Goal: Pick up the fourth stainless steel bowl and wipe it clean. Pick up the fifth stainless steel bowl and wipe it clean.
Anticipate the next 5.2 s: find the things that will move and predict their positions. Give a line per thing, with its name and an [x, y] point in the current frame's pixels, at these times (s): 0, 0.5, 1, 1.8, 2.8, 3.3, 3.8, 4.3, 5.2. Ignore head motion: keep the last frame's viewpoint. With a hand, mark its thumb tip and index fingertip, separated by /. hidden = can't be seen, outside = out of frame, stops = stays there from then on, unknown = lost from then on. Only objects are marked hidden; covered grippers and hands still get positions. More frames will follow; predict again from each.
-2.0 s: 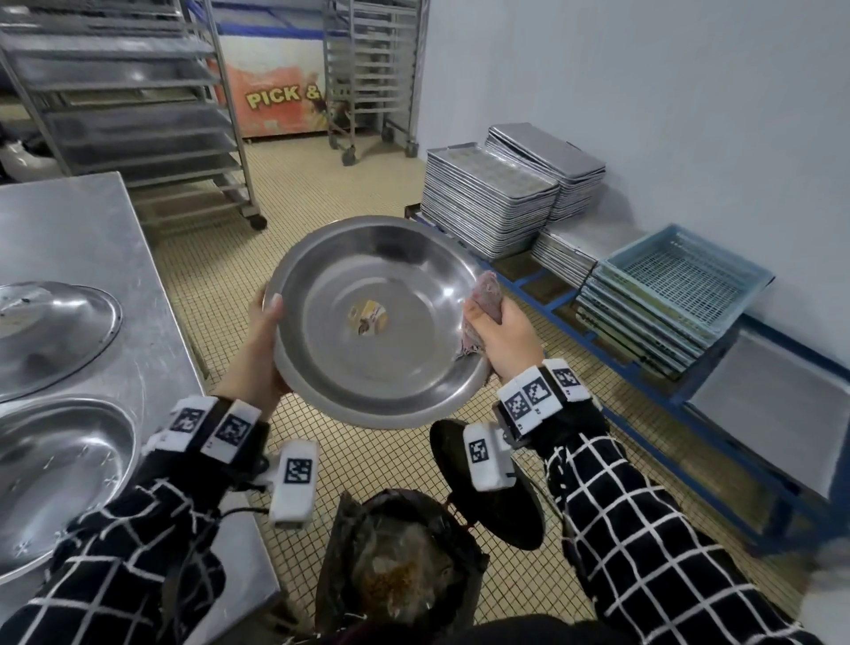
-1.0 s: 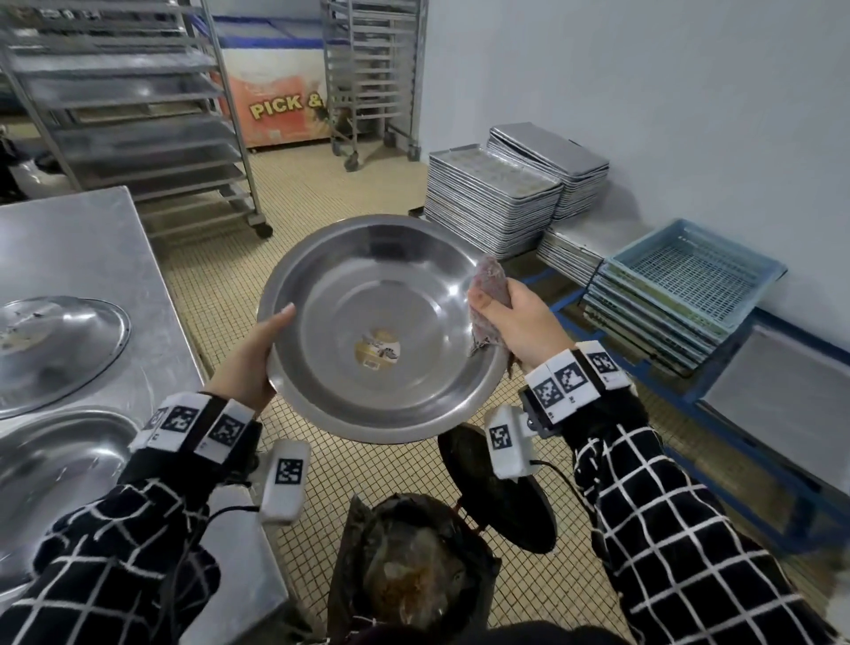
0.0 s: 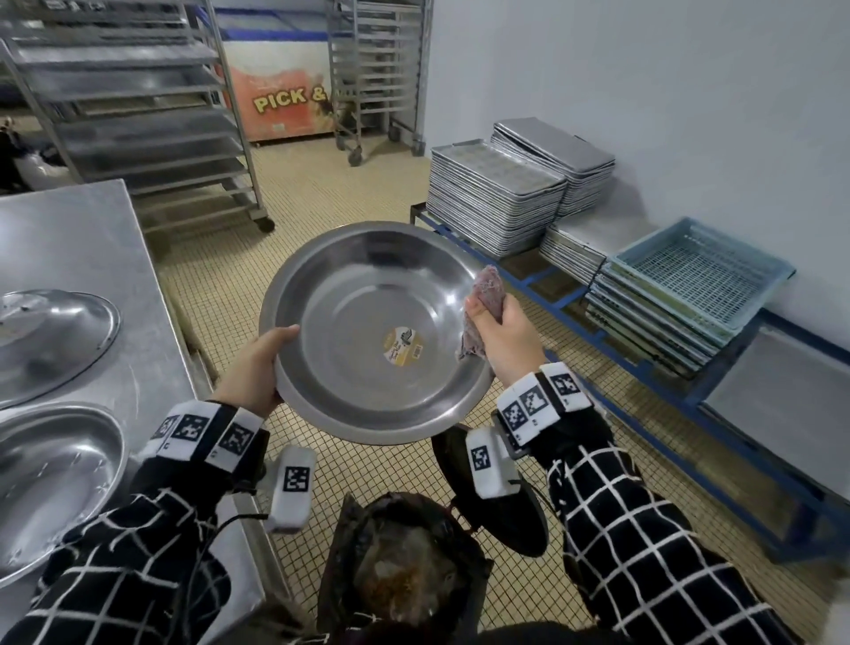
stainless steel bowl with yellow sticker: [380, 332] [238, 360] outside outside outside outside stops
stainless steel bowl with round sticker: [40, 346] [40, 346] [40, 346] [40, 346] [40, 346] [40, 346] [40, 346] [73, 341] [103, 299]
small mauve cloth: [485, 303] [341, 376] [8, 467] outside outside outside [92, 286] [111, 285] [167, 250]
left hand: [295, 323]/[314, 333] [126, 420]/[103, 402] outside outside outside outside outside outside [3, 282]/outside
right hand: [466, 297]/[475, 301] [314, 381]/[334, 380] outside outside outside outside [82, 299]/[100, 292] [119, 289]/[103, 297] [161, 242]/[166, 257]

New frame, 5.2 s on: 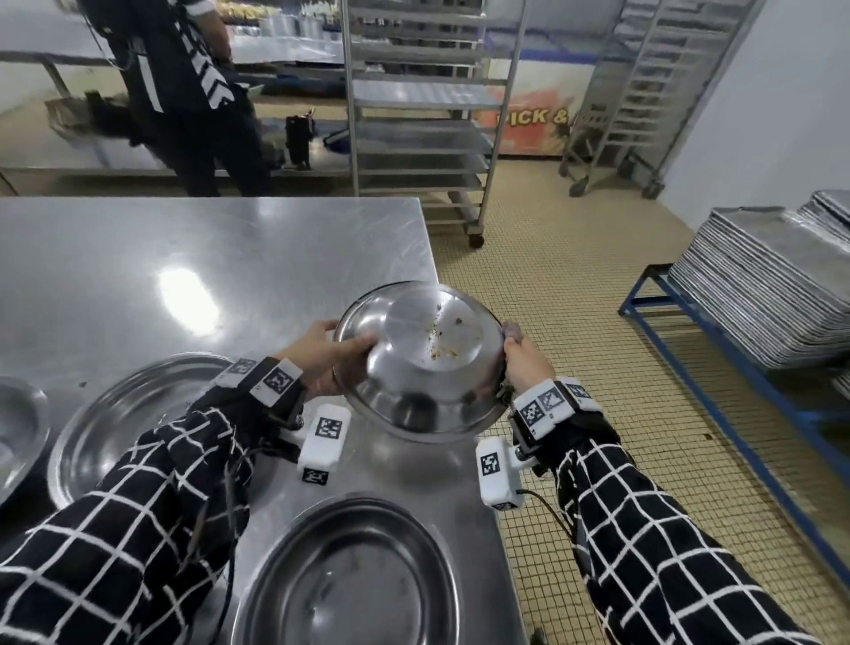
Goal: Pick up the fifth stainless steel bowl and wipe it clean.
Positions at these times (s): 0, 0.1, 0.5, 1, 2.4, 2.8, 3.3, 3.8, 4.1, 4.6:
stainless steel bowl with round sticker: [424, 359] [436, 356] [531, 486] outside outside outside outside outside outside outside
small mauve cloth: [511, 334] [536, 330] [711, 485] outside outside outside outside outside outside outside
left hand: [375, 339]/[350, 325] [379, 331]/[358, 317] [459, 414]/[447, 424] [612, 589]/[578, 582] outside outside outside outside outside outside
right hand: [515, 328]/[502, 336] [537, 322]/[525, 325] [704, 491]/[699, 475] outside outside/[843, 640] outside outside outside outside outside

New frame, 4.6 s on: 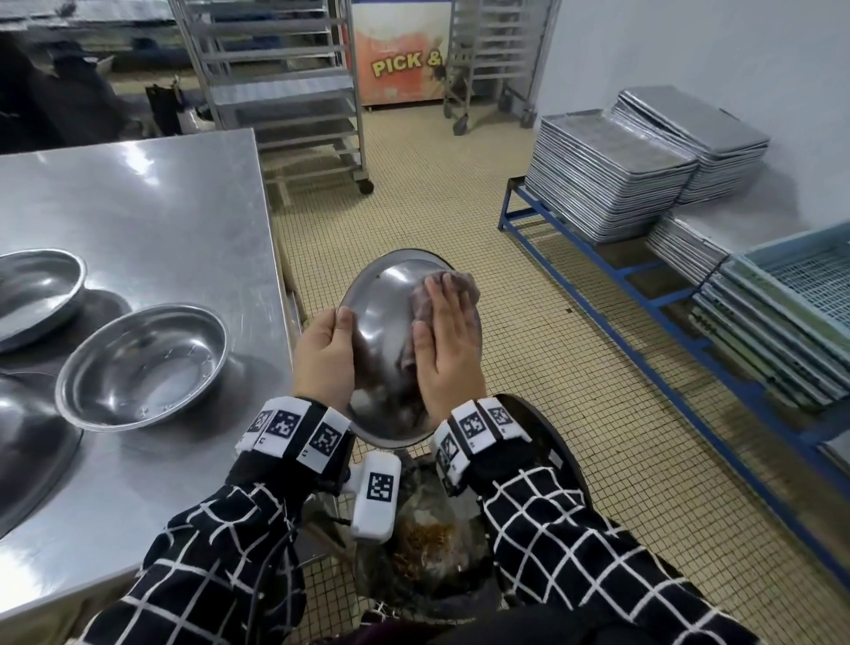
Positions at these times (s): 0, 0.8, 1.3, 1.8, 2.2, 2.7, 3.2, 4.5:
stainless steel bowl with round sticker: [405, 346] [399, 380] [399, 371] [399, 383] [417, 398] [415, 385] [409, 376] [428, 397]
small mauve cloth: [436, 306] [444, 319] [417, 312] [476, 377] [482, 348] [438, 324] [438, 333] [460, 316]
left hand: [344, 308]/[361, 331] [361, 324]/[362, 352] [359, 320]/[360, 350] [334, 320]/[341, 345] [385, 346]/[385, 347] [376, 322]/[378, 346] [368, 322]/[378, 346] [380, 346]/[391, 366]
right hand: [427, 321]/[439, 281] [433, 333]/[434, 318] [382, 344]/[387, 313] [488, 352]/[475, 351] [477, 334]/[471, 338] [414, 351]/[418, 323] [431, 346]/[431, 322] [467, 309]/[465, 303]

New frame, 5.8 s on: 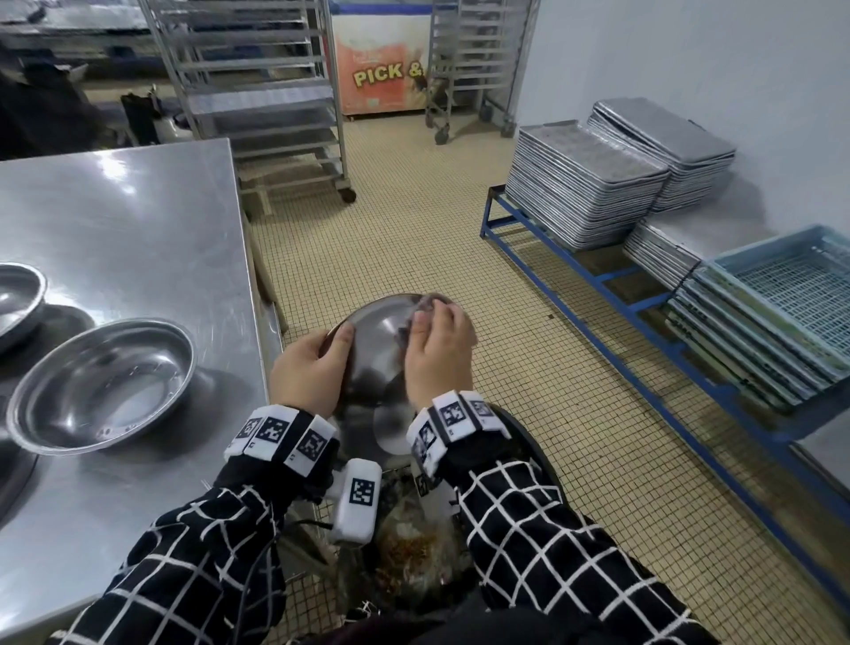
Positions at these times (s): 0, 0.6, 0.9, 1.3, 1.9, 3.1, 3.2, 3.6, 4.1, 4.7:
stainless steel bowl with round sticker: [392, 376] [395, 380] [389, 389] [402, 402] [410, 408] [405, 369] [409, 367] [424, 414] [421, 393] [406, 371]
small mauve cloth: [430, 309] [399, 316] [455, 335] [474, 341] [397, 332] [493, 370] [500, 369] [464, 321] [453, 303] [414, 290]
left hand: [343, 322]/[347, 358] [347, 328]/[355, 358] [331, 334]/[341, 360] [339, 350]/[325, 336] [363, 332]/[366, 363] [329, 313]/[334, 357] [329, 313]/[341, 340] [385, 343]/[392, 355] [358, 327]/[368, 369] [342, 314]/[352, 351]
right hand: [428, 317]/[432, 317] [384, 334]/[390, 309] [466, 327]/[457, 339] [477, 334]/[468, 338] [390, 363]/[393, 336] [494, 370]/[479, 368] [502, 362]/[487, 362] [469, 318]/[464, 327] [447, 323]/[447, 314] [398, 329]/[400, 300]

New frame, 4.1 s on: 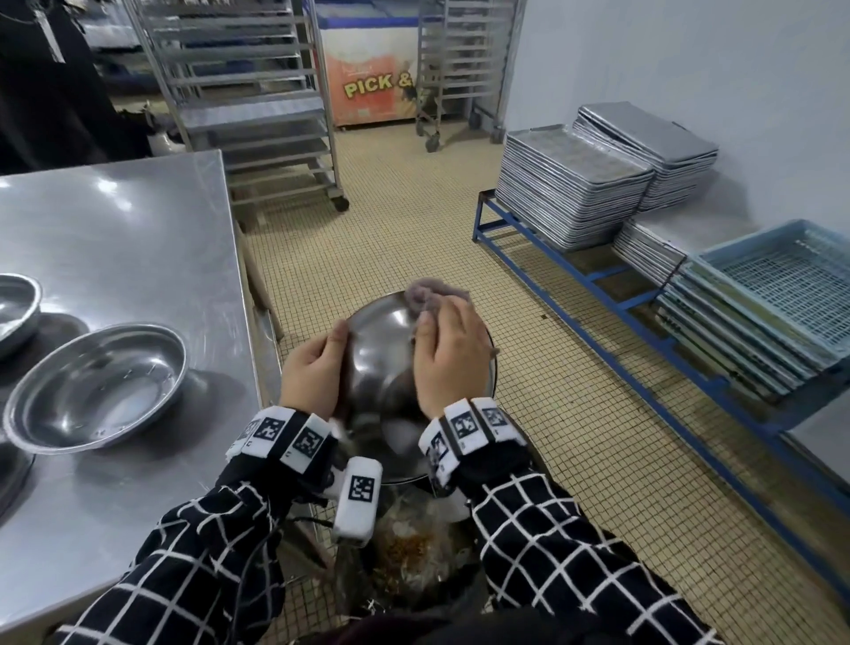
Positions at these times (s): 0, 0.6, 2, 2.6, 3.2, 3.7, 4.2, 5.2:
stainless steel bowl with round sticker: [405, 383] [390, 363] [390, 365] [385, 296] [392, 346] [374, 331] [387, 285] [398, 225]
small mauve cloth: [433, 295] [395, 284] [455, 401] [449, 390] [414, 314] [396, 393] [412, 305] [419, 296]
left hand: [341, 321]/[353, 362] [326, 310]/[337, 345] [333, 308]/[336, 327] [350, 339]/[333, 311] [337, 323]/[345, 326] [317, 304]/[324, 302] [323, 273]/[332, 265] [338, 229]/[345, 225]
right hand: [426, 314]/[428, 307] [379, 321]/[382, 295] [464, 373]/[465, 373] [451, 354]/[449, 351] [410, 332]/[404, 314] [397, 404]/[380, 396] [404, 336]/[388, 322] [407, 324]/[398, 293]

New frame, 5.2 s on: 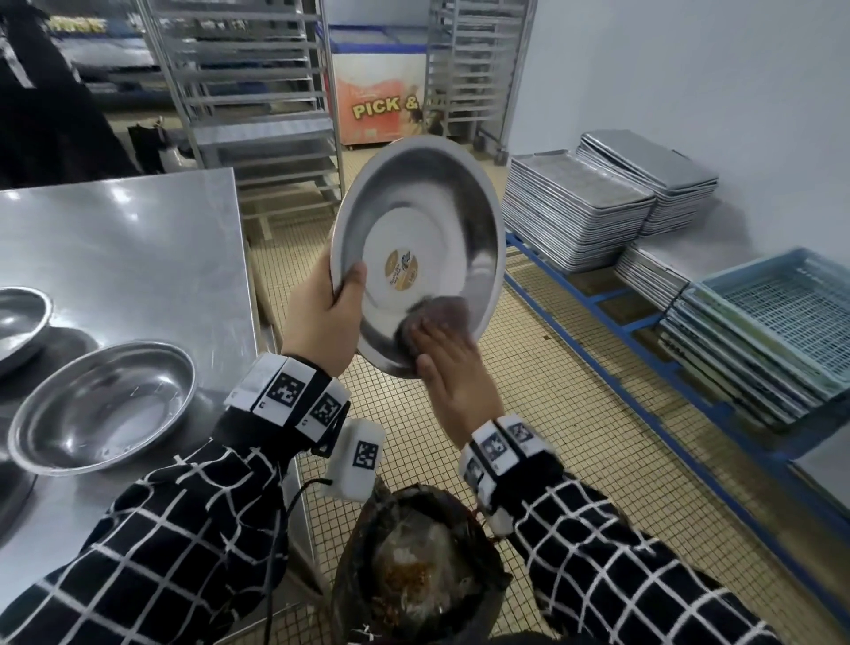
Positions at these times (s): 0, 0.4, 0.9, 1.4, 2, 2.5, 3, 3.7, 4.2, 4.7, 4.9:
stainless steel bowl with round sticker: [417, 255] [402, 273] [392, 344] [373, 299] [363, 327] [371, 296] [388, 339] [368, 298] [376, 320] [359, 333] [350, 313]
small mauve cloth: [434, 324] [456, 319] [490, 317] [483, 340] [368, 372] [354, 367] [478, 319] [474, 343] [355, 354] [416, 339] [353, 375]
left hand: [359, 259]/[365, 254] [342, 272]/[353, 270] [322, 319]/[329, 306] [336, 359]/[333, 346] [302, 330]/[314, 327] [310, 311]/[318, 312] [322, 336]/[337, 339] [345, 369]/[348, 364] [317, 338]/[323, 333] [299, 338]/[313, 330] [289, 323]/[301, 321]
right hand: [423, 352]/[412, 320] [444, 344]/[434, 323] [469, 326]/[476, 322] [464, 332]/[461, 338] [345, 427]/[340, 384] [345, 396]/[331, 364] [459, 327]/[488, 302] [455, 336]/[457, 336] [336, 394]/[330, 364] [391, 388]/[391, 365] [346, 416]/[341, 388]

